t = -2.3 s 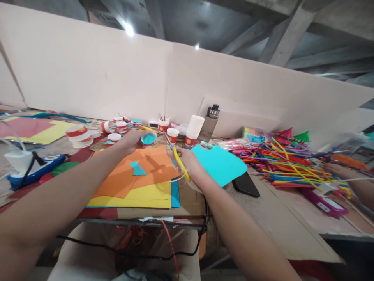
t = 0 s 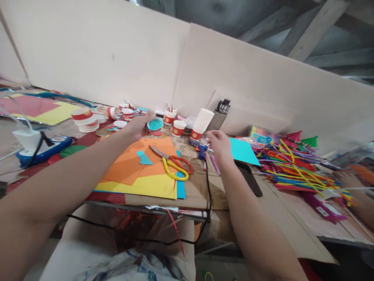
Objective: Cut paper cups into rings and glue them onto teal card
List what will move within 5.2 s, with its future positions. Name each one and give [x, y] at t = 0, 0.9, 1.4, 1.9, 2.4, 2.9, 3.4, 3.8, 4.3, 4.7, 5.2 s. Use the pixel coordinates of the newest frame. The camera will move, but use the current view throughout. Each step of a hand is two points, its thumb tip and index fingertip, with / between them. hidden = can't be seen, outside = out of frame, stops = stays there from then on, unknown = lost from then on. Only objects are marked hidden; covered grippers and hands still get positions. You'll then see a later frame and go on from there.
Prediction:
scissors with yellow and red handles: [169, 163] [169, 163] [169, 163] [170, 163] [172, 154] [178, 146] stops
paper cup ring with teal base: [155, 124] [143, 131] [147, 159] stops
small teal card piece: [144, 158] [146, 157] [173, 137] [166, 127] [149, 108] [158, 115] [159, 117] [160, 117] [159, 117] [160, 119] [161, 122]
left hand: [157, 116]/[157, 119] [152, 125]/[149, 125] [163, 140]/[162, 145] [170, 128]/[166, 131] [152, 112]/[148, 111] [159, 117]/[158, 115] [162, 119]/[158, 118] [163, 119]/[160, 119] [164, 120]/[160, 118] [164, 122]/[161, 120] [165, 125]/[161, 123]
right hand: [207, 133]/[207, 134] [157, 153]/[153, 158] [180, 139]/[178, 142] [171, 156]/[174, 155] [173, 157]/[171, 153] [170, 148]/[169, 139] [167, 144]/[170, 146] stops

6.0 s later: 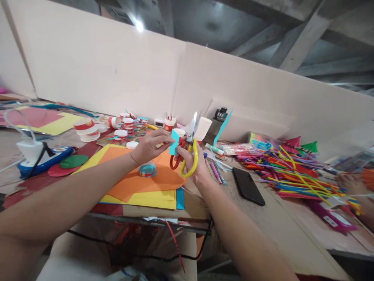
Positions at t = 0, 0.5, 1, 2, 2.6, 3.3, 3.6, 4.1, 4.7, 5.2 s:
scissors with yellow and red handles: [188, 148] [186, 150] [177, 166] [173, 168] stops
small teal card piece: [174, 142] [171, 142] [152, 131] [158, 133] [155, 146] [153, 151] stops
red and white paper cup: [180, 134] [180, 134] [180, 134] [180, 134] [180, 134] [176, 130] [164, 134] [166, 141] stops
narrow teal card strip: hidden hidden hidden hidden hidden hidden [162, 139] [163, 142] [170, 140] [175, 139]
left hand: [171, 143]/[174, 142] [176, 142]/[170, 146] [158, 132]/[153, 133] [162, 136]/[157, 139] [158, 149]/[153, 149] [155, 139]/[155, 135] [167, 148]/[166, 124] [166, 146]/[170, 132] [168, 151]/[173, 137] [168, 152]/[169, 136]
right hand: [176, 145]/[182, 141] [175, 146]/[180, 143] [179, 163]/[178, 161] [174, 170]/[174, 165] [182, 146]/[183, 146] [179, 135]/[179, 135] [169, 144]/[165, 143] [169, 144]/[167, 145] [170, 146]/[167, 148] [181, 139]/[180, 142]

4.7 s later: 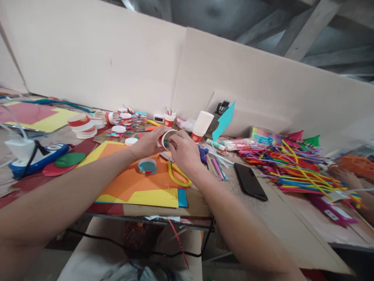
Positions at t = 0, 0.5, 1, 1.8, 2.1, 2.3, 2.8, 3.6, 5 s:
small teal card piece: [153, 147] [153, 147] [153, 147] [153, 147] [153, 147] [156, 143] [165, 133] [168, 131] [170, 132]
red and white paper cup: [168, 140] [168, 138] [172, 142] [177, 143] [173, 145] stops
narrow teal card strip: [170, 136] [176, 135] [173, 135] [177, 140] [177, 139] [177, 139] hidden hidden hidden
left hand: [169, 147]/[173, 133] [168, 148]/[170, 132] [171, 153]/[174, 135] [171, 152]/[175, 140] [155, 139]/[146, 142] [157, 148]/[146, 148] [170, 138]/[163, 138] [174, 137]/[167, 139] [176, 138]/[170, 140]
right hand: [171, 142]/[168, 144] [182, 135]/[181, 138] [181, 135]/[179, 138] [184, 141]/[182, 143] [183, 139]/[182, 142] [183, 140]/[182, 142] [184, 137]/[180, 139] [179, 135]/[177, 137] [171, 143]/[175, 147]

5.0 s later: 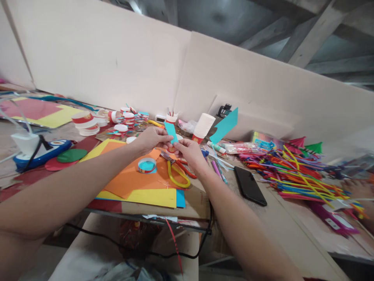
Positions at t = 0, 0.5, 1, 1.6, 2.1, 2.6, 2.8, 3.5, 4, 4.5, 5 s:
small teal card piece: [171, 133] [171, 132] [170, 132] [173, 129] [176, 127] [176, 127] [176, 127] [175, 128] [182, 130] [174, 134] [168, 135]
narrow teal card strip: hidden hidden hidden hidden hidden hidden hidden hidden [165, 137] [155, 153] [155, 154]
left hand: [177, 138]/[171, 141] [177, 139]/[170, 140] [177, 137]/[170, 139] [178, 136]/[173, 138] [177, 135]/[177, 135] [178, 134]/[174, 137] [178, 134]/[175, 137] [178, 135]/[173, 138] [169, 139]/[164, 141] [155, 155]/[152, 152] [167, 140]/[171, 128]
right hand: [172, 143]/[175, 147] [172, 142]/[176, 147] [174, 138]/[175, 146] [173, 140]/[175, 144] [176, 140]/[176, 142] [175, 139]/[176, 142] [176, 139]/[177, 142] [175, 138]/[176, 143] [184, 137]/[184, 142] [178, 140]/[180, 145] [175, 141]/[177, 147]

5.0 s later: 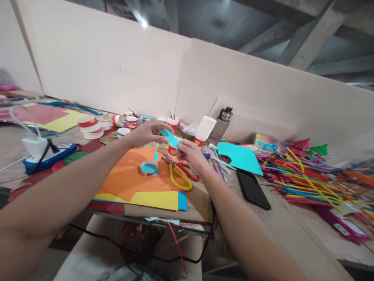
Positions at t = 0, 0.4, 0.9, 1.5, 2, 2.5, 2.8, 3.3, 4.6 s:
small teal card piece: [169, 138] [170, 139] [176, 136] [177, 135] [179, 136] [183, 137] [183, 137] [184, 140] [177, 139]
left hand: [168, 143]/[172, 132] [172, 141]/[171, 136] [178, 140]/[174, 135] [180, 139]/[175, 138] [180, 139]/[175, 139] [179, 138]/[175, 139] [179, 138]/[175, 140] [179, 140]/[175, 141] [183, 139]/[168, 133]
right hand: [176, 144]/[179, 150] [179, 142]/[181, 147] [180, 139]/[185, 137] [182, 138]/[185, 140] [181, 137]/[188, 138] [182, 137]/[194, 134] [182, 137]/[195, 132] [182, 138]/[194, 134] [184, 138]/[194, 139]

